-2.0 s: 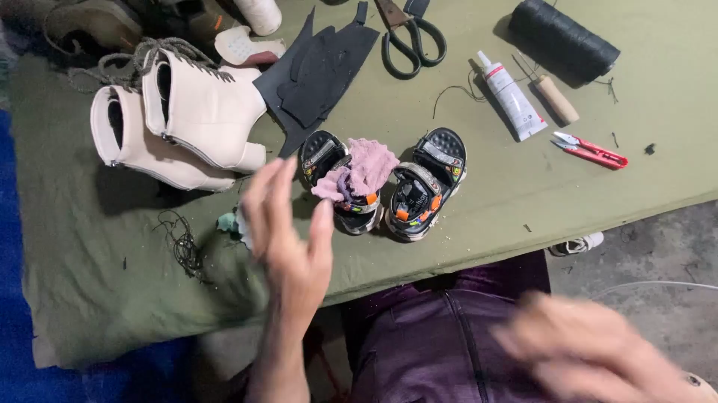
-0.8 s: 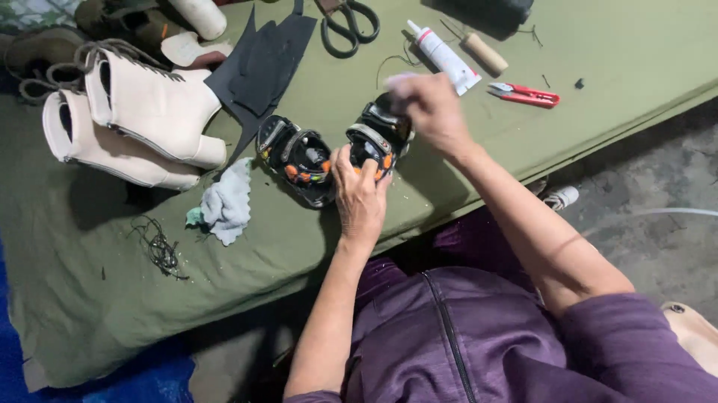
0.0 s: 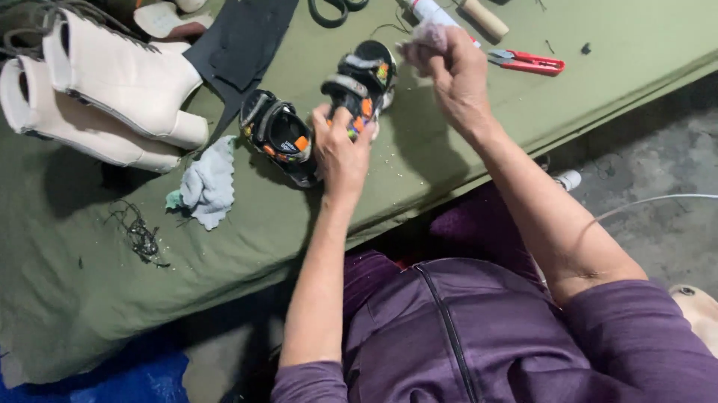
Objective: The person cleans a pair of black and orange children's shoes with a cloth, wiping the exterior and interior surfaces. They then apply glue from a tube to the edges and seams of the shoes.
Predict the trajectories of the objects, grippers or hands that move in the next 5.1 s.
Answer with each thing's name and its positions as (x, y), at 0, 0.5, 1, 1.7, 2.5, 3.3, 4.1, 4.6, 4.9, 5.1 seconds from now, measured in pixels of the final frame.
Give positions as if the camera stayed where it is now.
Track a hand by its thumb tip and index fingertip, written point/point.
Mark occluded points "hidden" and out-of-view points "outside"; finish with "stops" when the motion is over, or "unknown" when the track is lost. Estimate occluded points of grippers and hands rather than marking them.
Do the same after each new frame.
black and orange child's sandal (right foot): (361, 90) (364, 90) (364, 90) (329, 44) (357, 70) (357, 70) (357, 70) (357, 70) (357, 70) (358, 61)
black and orange child's sandal (left foot): (280, 137) (280, 137) (287, 77) (295, 74) stops
purple cloth: (426, 43) (460, 83) (473, 87) (313, 148) (276, 186) (262, 195) (155, 195) (153, 186) (158, 212) (158, 212)
pale grey and green cloth: (205, 184) (205, 184) (205, 184) (205, 184) (195, 165) (338, 141) (358, 124) (358, 134) (381, 31) (389, 26)
left hand: (374, 127)/(349, 119) (353, 127)/(331, 109) (322, 122)/(306, 69) (317, 43)/(293, 8) (182, 174)/(176, 167) (319, 150)/(273, 111) (159, 240)/(162, 209) (188, 181)/(178, 168) (341, 94)/(329, 56) (343, 86)/(346, 61)
right hand: (436, 60)/(426, 51) (460, 106)/(452, 89) (480, 118)/(472, 82) (338, 175)/(306, 157) (310, 179)/(281, 163) (291, 220)/(292, 210) (326, 149)/(333, 138) (380, 129)/(367, 124) (411, 35)/(411, 36) (383, 59)/(383, 40)

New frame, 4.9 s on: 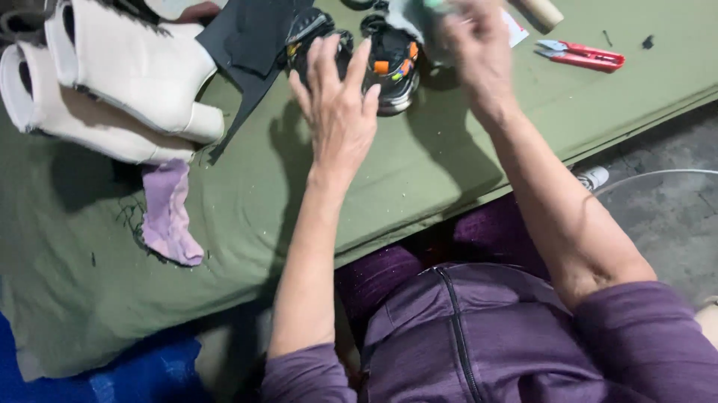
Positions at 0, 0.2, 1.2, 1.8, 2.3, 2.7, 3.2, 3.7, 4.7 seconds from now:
black and orange child's sandal (right foot): (390, 62) (393, 52) (389, 43) (382, 39) (384, 36) (384, 35) (393, 51) (393, 51) (410, 36)
pale grey and green cloth: (421, 17) (429, 11) (450, 80) (444, 73) (445, 72) (444, 79) (428, 102) (436, 30) (451, 51)
left hand: (373, 90)/(362, 47) (374, 80)/(379, 52) (405, 81)/(391, 72) (397, 74)/(389, 71) (402, 71)/(389, 66) (402, 71)/(392, 68) (389, 79)/(395, 69) (384, 123)/(367, 106) (405, 57)/(393, 93)
right hand: (455, 22)/(455, 24) (419, 49)/(419, 27) (421, 98)/(417, 107) (377, 109)/(385, 65) (359, 131)/(385, 62) (360, 149)/(385, 79) (412, 127)/(405, 107) (412, 41)/(423, 32) (442, 74)/(437, 45)

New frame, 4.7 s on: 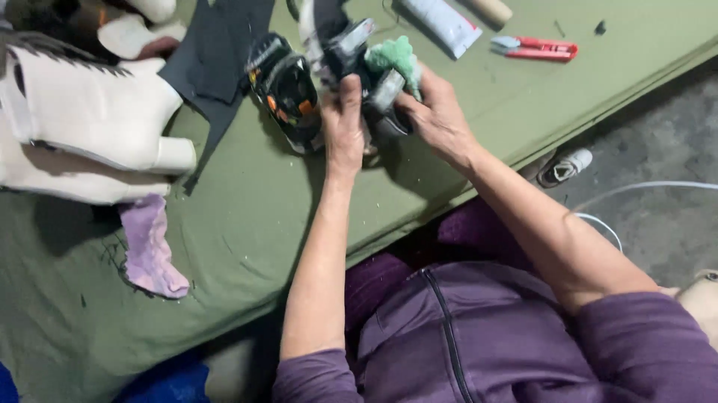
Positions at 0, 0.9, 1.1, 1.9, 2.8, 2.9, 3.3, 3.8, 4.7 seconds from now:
black and orange child's sandal (right foot): (350, 58) (327, 83) (321, 84) (340, 83) (370, 83) (367, 85) (381, 99) (373, 87) (350, 75)
pale grey and green cloth: (394, 67) (381, 125) (390, 122) (363, 137) (361, 89) (356, 91) (363, 11) (377, 22) (422, 55)
left hand: (348, 80)/(345, 114) (296, 75)/(335, 58) (294, 68)/(329, 54) (303, 94)/(337, 65) (341, 103)/(351, 86) (345, 106)/(362, 91) (345, 84)/(392, 81) (330, 83)/(377, 73) (320, 82)/(369, 58)
right hand: (389, 90)/(381, 62) (380, 138)/(383, 133) (356, 174)/(357, 140) (353, 157)/(350, 106) (378, 94)/(366, 71) (368, 85)/(366, 75) (398, 29)/(369, 16) (405, 57)/(384, 45) (450, 24)/(459, 65)

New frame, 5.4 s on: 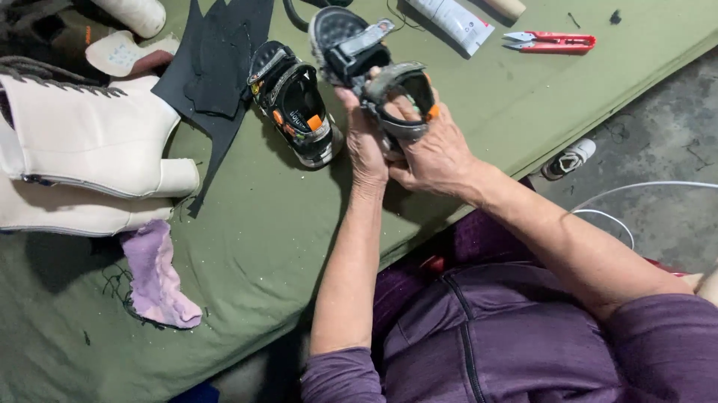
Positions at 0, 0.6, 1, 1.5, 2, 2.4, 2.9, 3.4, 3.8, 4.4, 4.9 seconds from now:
black and orange child's sandal (right foot): (370, 78) (326, 72) (157, 166) (195, 166) (453, 85) (446, 92) stops
black and orange child's sandal (left foot): (294, 105) (294, 105) (294, 105) (294, 105) (294, 105) (287, 109) (280, 118) (310, 151) (379, 171) (273, 147) (275, 149)
pale grey and green cloth: (399, 125) (476, 96) (374, 132) (418, 118) (358, 186) (363, 191) (364, 195) (418, 80) (367, 60) (396, 144) (335, 189)
left hand: (343, 72)/(376, 57) (299, 103)/(352, 61) (159, 223)/(204, 147) (227, 182)/(255, 143) (444, 67)/(434, 69) (271, 101)/(250, 86) (266, 137)/(253, 121) (310, 200)/(249, 173) (425, 234)/(303, 177) (223, 157)/(263, 118) (229, 164)/(265, 122)
right hand: (393, 163)/(375, 103) (469, 112)/(484, 48) (397, 173)/(380, 141) (438, 152)/(420, 126) (382, 210)/(363, 186) (385, 214)/(361, 200) (382, 217)/(362, 206) (437, 112)/(435, 61) (393, 104)/(358, 75) (395, 159)/(399, 135) (331, 193)/(329, 175)

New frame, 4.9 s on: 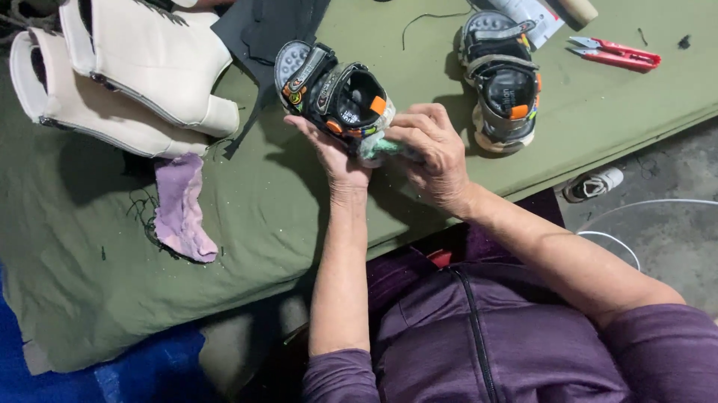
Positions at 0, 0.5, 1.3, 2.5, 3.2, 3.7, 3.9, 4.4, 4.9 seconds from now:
black and orange child's sandal (left foot): (334, 98) (350, 97) (355, 97) (339, 94) (172, 208) (179, 219) (188, 205) (337, 136) (338, 117)
pale grey and green cloth: (384, 149) (429, 75) (360, 120) (370, 159) (282, 192) (270, 207) (343, 154) (312, 124) (354, 164)
left hand: (289, 103)/(325, 74) (297, 121)/(329, 77) (320, 118)/(357, 80) (294, 91)/(316, 75) (138, 280)/(118, 229) (112, 277)/(127, 231) (123, 248)/(134, 208) (296, 129)/(313, 109) (333, 123)/(349, 100)
right hand: (380, 152)/(380, 135) (432, 93)/(437, 52) (368, 124)/(366, 120) (395, 155)/(371, 149) (318, 201)/(278, 180) (271, 214)/(251, 199) (354, 170)/(339, 150) (327, 129)/(311, 115) (378, 164)/(366, 153)

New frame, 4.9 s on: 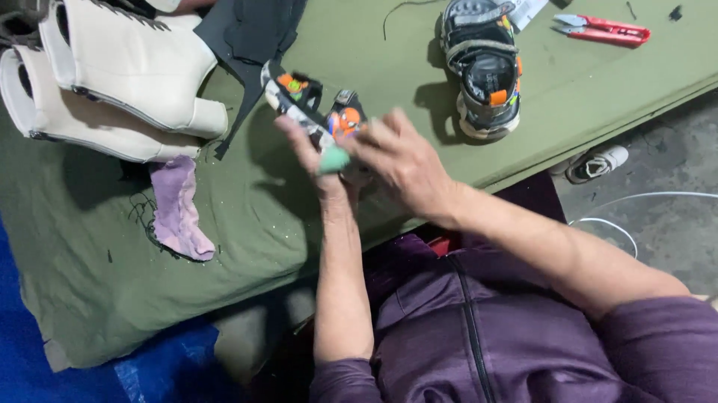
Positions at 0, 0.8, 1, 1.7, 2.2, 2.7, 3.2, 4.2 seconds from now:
black and orange child's sandal (left foot): (317, 114) (308, 125) (319, 123) (381, 158) (348, 131) (348, 131) (362, 93) (361, 92)
pale grey and green cloth: (334, 160) (388, 140) (371, 173) (373, 78) (385, 67) (269, 200) (366, 190) (230, 162)
left hand: (313, 120)/(329, 96) (262, 114)/(288, 90) (273, 118)/(303, 92) (363, 163)/(371, 137) (321, 117)/(287, 92) (249, 192)/(214, 181) (396, 193)/(380, 177) (226, 166)/(235, 155)
right hand: (357, 159)/(346, 148) (406, 139)/(393, 127) (390, 154)/(376, 159) (374, 69)/(364, 69) (401, 75)/(407, 18) (324, 214)/(311, 132) (406, 111)/(402, 94) (408, 113)/(399, 97)

